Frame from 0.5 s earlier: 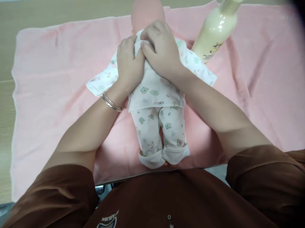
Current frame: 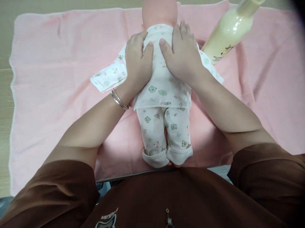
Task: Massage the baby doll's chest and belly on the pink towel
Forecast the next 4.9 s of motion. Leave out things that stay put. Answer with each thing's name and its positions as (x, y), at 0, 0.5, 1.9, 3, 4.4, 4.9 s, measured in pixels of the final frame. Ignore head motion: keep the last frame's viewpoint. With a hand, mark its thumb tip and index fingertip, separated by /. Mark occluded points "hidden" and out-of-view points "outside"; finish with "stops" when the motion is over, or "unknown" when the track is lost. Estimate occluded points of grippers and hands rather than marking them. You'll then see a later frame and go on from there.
left hand: (147, 50)/(151, 36) (148, 46)/(152, 37) (146, 48)/(151, 37) (155, 47)/(155, 46) unknown
right hand: (163, 44)/(176, 27) (161, 49)/(172, 25) (158, 66)/(153, 43) (164, 63)/(163, 43) (171, 49)/(172, 56) (169, 40)/(168, 41)

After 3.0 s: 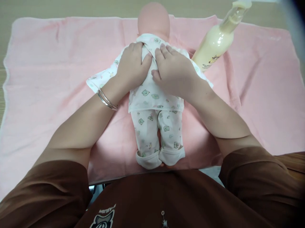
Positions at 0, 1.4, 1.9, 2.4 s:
right hand: (157, 69)/(156, 51) (163, 57)/(165, 63) (161, 49)/(162, 49) (159, 55)/(159, 52)

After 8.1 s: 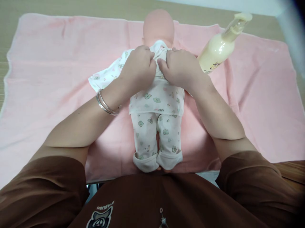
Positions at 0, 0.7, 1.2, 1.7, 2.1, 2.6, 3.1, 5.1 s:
left hand: (149, 63)/(148, 68) (154, 61)/(156, 67) (157, 55)/(157, 48) (158, 55)/(157, 45) (158, 58)/(164, 62) (156, 55)/(154, 47) (151, 59)/(150, 57) (155, 54)/(155, 56)
right hand: (161, 58)/(167, 66) (161, 52)/(166, 59) (161, 55)/(165, 65) (161, 56)/(165, 63) (162, 49)/(165, 55) (161, 55)/(168, 56) (160, 55)/(167, 56) (161, 60)/(159, 59)

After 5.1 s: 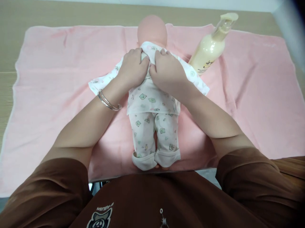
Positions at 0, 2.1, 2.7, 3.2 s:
right hand: (154, 62)/(153, 61) (153, 62)/(158, 60) (164, 60)/(147, 33) (149, 63)/(147, 44)

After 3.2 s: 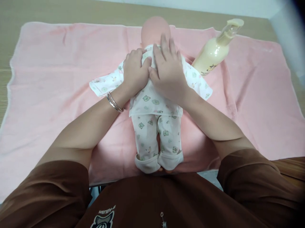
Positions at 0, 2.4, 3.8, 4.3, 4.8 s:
left hand: (150, 59)/(152, 56) (151, 59)/(151, 55) (153, 54)/(149, 55) (176, 14)/(185, 20) outside/(242, 13)

